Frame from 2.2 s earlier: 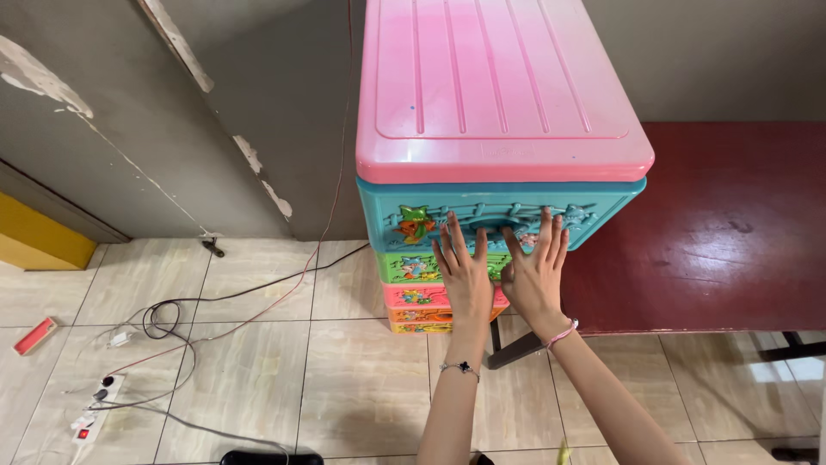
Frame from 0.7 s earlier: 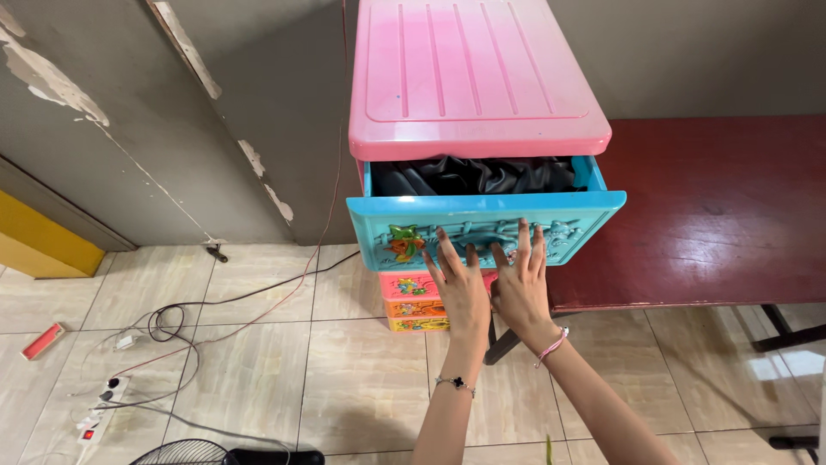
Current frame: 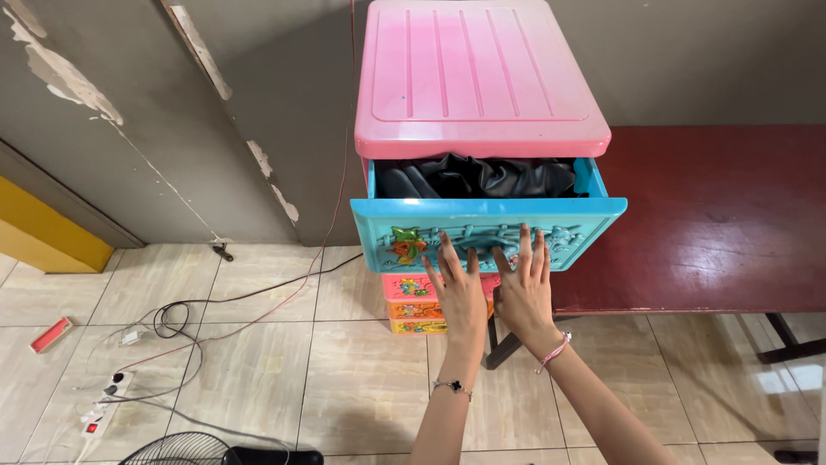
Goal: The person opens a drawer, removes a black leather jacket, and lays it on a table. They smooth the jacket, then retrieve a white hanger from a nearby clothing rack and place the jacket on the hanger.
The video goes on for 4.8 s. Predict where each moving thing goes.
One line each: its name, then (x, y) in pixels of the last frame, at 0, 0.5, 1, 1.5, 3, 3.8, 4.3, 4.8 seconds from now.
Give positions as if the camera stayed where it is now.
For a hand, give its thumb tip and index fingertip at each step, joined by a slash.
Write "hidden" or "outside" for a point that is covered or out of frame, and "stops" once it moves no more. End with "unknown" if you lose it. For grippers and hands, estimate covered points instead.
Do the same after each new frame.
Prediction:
blue plastic drawer: (488, 217) (494, 225) (496, 224) (495, 237) (504, 249) (489, 243) (495, 239) (498, 256)
black leather jacket: (475, 177) (475, 177) (475, 177) (475, 177) (475, 177) (475, 177) (475, 177) (469, 216)
left hand: (471, 274)/(467, 245) (467, 280)/(476, 257) (485, 272)/(478, 258) (479, 293)/(480, 279) (455, 219)/(458, 211) (410, 190)/(338, 172) (392, 196)/(375, 165) (391, 232)/(383, 198)
right hand: (503, 287)/(498, 247) (504, 280)/(504, 252) (499, 275)/(503, 252) (504, 294)/(502, 265) (542, 245)/(506, 222) (562, 199)/(623, 173) (579, 193)/(585, 163) (593, 228)/(595, 193)

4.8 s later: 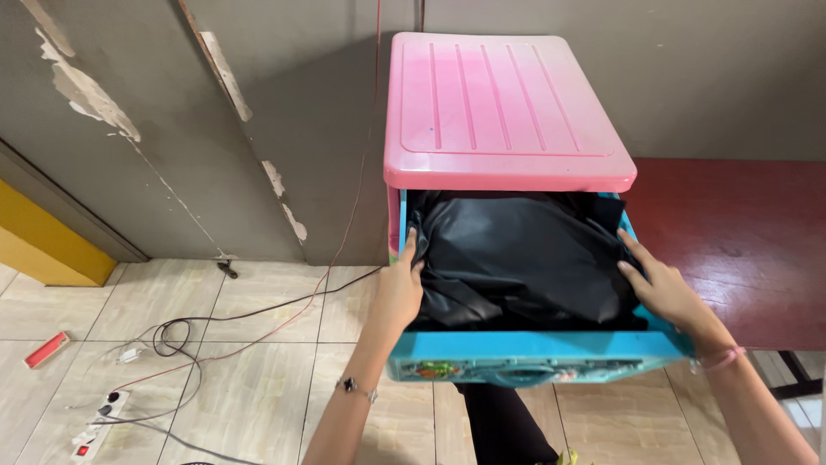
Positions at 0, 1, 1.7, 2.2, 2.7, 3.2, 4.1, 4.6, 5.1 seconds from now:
blue plastic drawer: (527, 291) (543, 301) (548, 300) (542, 320) (544, 335) (533, 347) (543, 374) (614, 434) (681, 428)
black leather jacket: (523, 261) (538, 289) (559, 296) (567, 316) (590, 341) (584, 364) (613, 436) outside outside
left hand: (419, 264)/(412, 229) (422, 248)/(403, 210) (424, 253)/(412, 212) (417, 279)/(405, 235) (413, 295)/(402, 248) (404, 319)/(391, 270) (414, 364)/(399, 312) (477, 403)/(466, 350) (552, 406)/(543, 356)
right hand: (623, 265)/(624, 229) (637, 266)/(639, 215) (648, 269)/(648, 211) (643, 293)/(642, 230) (650, 312)/(650, 246) (649, 343)/(644, 276) (665, 383)/(656, 316) (743, 454)/(735, 384) (811, 453)/(805, 388)

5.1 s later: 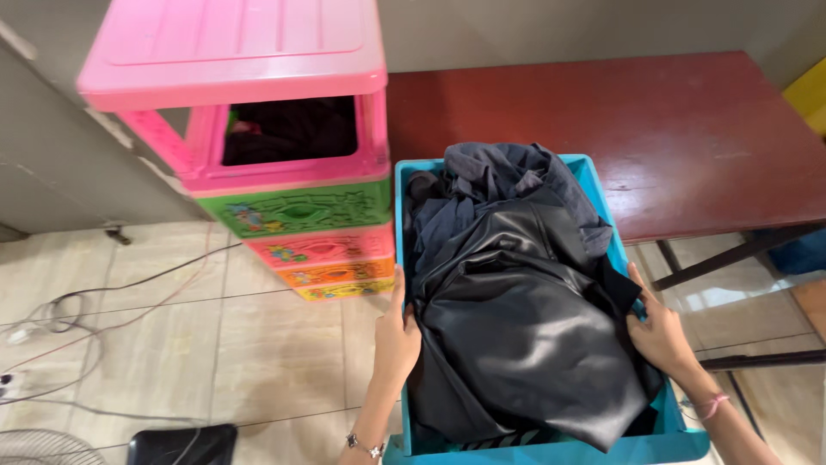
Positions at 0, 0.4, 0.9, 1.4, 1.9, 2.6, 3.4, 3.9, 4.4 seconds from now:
blue plastic drawer: (523, 314) (525, 276) (512, 199) (507, 150) (489, 129) (484, 130) (486, 101) stops
black leather jacket: (527, 333) (527, 289) (514, 213) (510, 161) (496, 142) (490, 143) (479, 125) (491, 126) (502, 115)
left hand: (407, 311)/(393, 264) (425, 280)/(410, 235) (418, 211)/(404, 165) (420, 148)/(416, 123) (408, 129)/(402, 105) (400, 122)/(394, 102) (434, 97)/(417, 95) (464, 104)/(432, 100) (472, 107)/(442, 108)
right hand: (635, 319)/(634, 264) (621, 276)/(619, 228) (597, 199)/(593, 156) (585, 152)/(582, 112) (568, 128)/(566, 88) (557, 128)/(556, 94) (492, 102)/(487, 83) (510, 112)/(511, 107) (510, 117)/(541, 53)

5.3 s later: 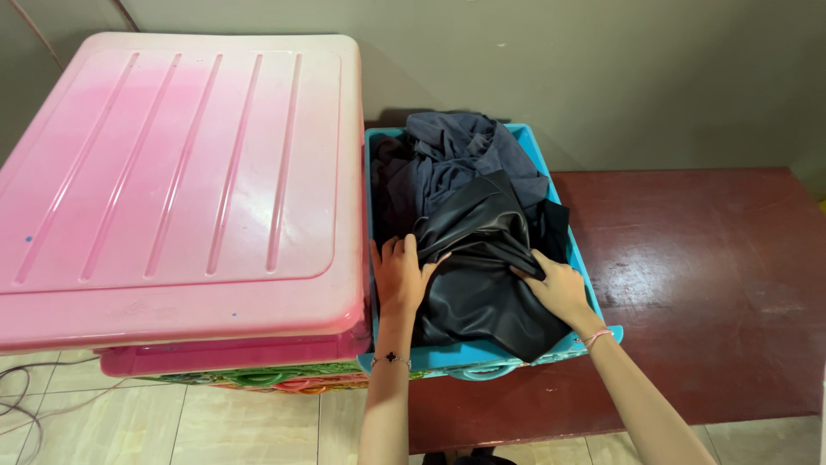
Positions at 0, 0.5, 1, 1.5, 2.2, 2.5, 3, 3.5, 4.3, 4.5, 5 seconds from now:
black leather jacket: (480, 271) (494, 268) (575, 238) (703, 243) (672, 281) (649, 273) (658, 262) (632, 279) (653, 262) (650, 265) (642, 269)
left hand: (446, 256)/(411, 245) (453, 232)/(420, 243) (559, 179)/(518, 195) (716, 197)/(681, 203) (660, 229)/(637, 210) (586, 226)/(568, 214) (574, 229)/(557, 224) (630, 212)/(602, 207) (581, 270)/(563, 254) (590, 271)/(568, 257) (572, 267)/(534, 269)
right hand: (514, 270)/(524, 260) (528, 247)/(536, 240) (627, 199)/(628, 192) (781, 217)/(785, 216) (738, 276)/(746, 275) (696, 267)/(731, 237) (617, 278)/(592, 265) (657, 244)/(646, 232) (687, 244)/(683, 222) (679, 264)/(658, 249) (725, 221)/(713, 225)

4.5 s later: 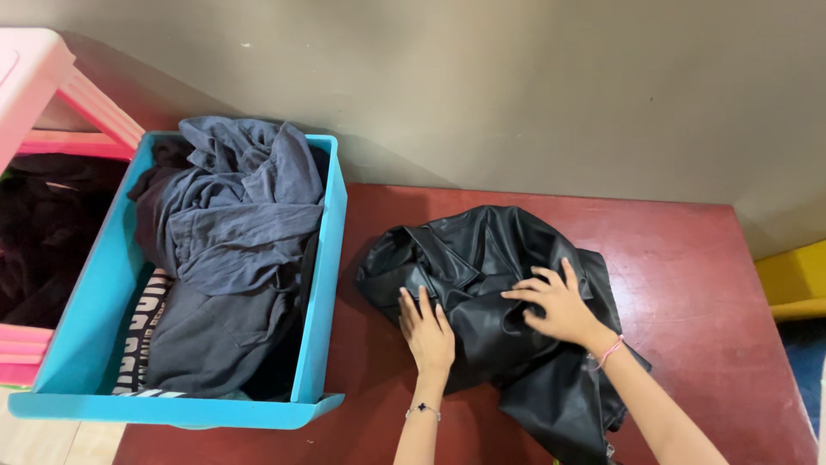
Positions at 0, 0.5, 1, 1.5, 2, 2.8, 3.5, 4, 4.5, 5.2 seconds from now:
black leather jacket: (501, 310) (515, 309) (512, 297) (515, 298) (517, 308) (555, 306) (560, 325) (538, 330) (523, 323) (519, 318)
left hand: (441, 308)/(419, 288) (431, 298)/(387, 297) (420, 298)/(385, 292) (423, 294)/(401, 283) (425, 296)/(392, 287) (479, 301)/(456, 297) (488, 307)/(479, 301) (436, 308)/(438, 289) (399, 272)/(385, 246) (499, 309)/(480, 281)
right hand: (526, 315)/(504, 294) (633, 260)/(623, 263) (506, 257)/(499, 222) (503, 241)/(507, 211) (511, 262)/(507, 248) (582, 249)/(596, 249) (613, 290)/(623, 279) (614, 286)/(618, 275) (659, 272)/(659, 253) (523, 309)/(556, 266)

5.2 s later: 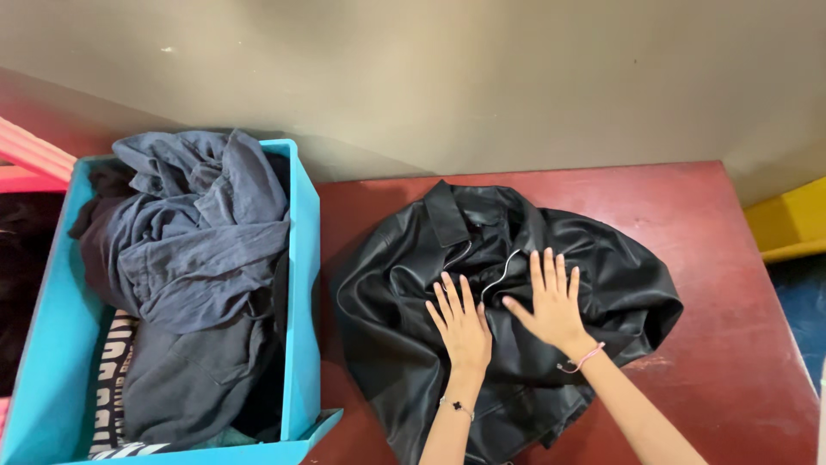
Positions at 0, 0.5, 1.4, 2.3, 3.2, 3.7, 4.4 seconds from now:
black leather jacket: (503, 313) (503, 321) (504, 332) (518, 339) (509, 364) (513, 367) (514, 349)
left hand: (483, 304)/(461, 277) (485, 332)/(468, 302) (539, 415)/(515, 370) outside/(485, 433) outside outside outside/(393, 452)
right hand: (507, 302)/(539, 254) (527, 342)/(532, 287) (600, 433)/(568, 373) (608, 447)/(600, 409) outside (632, 434)/(637, 411) (631, 404)/(646, 383)

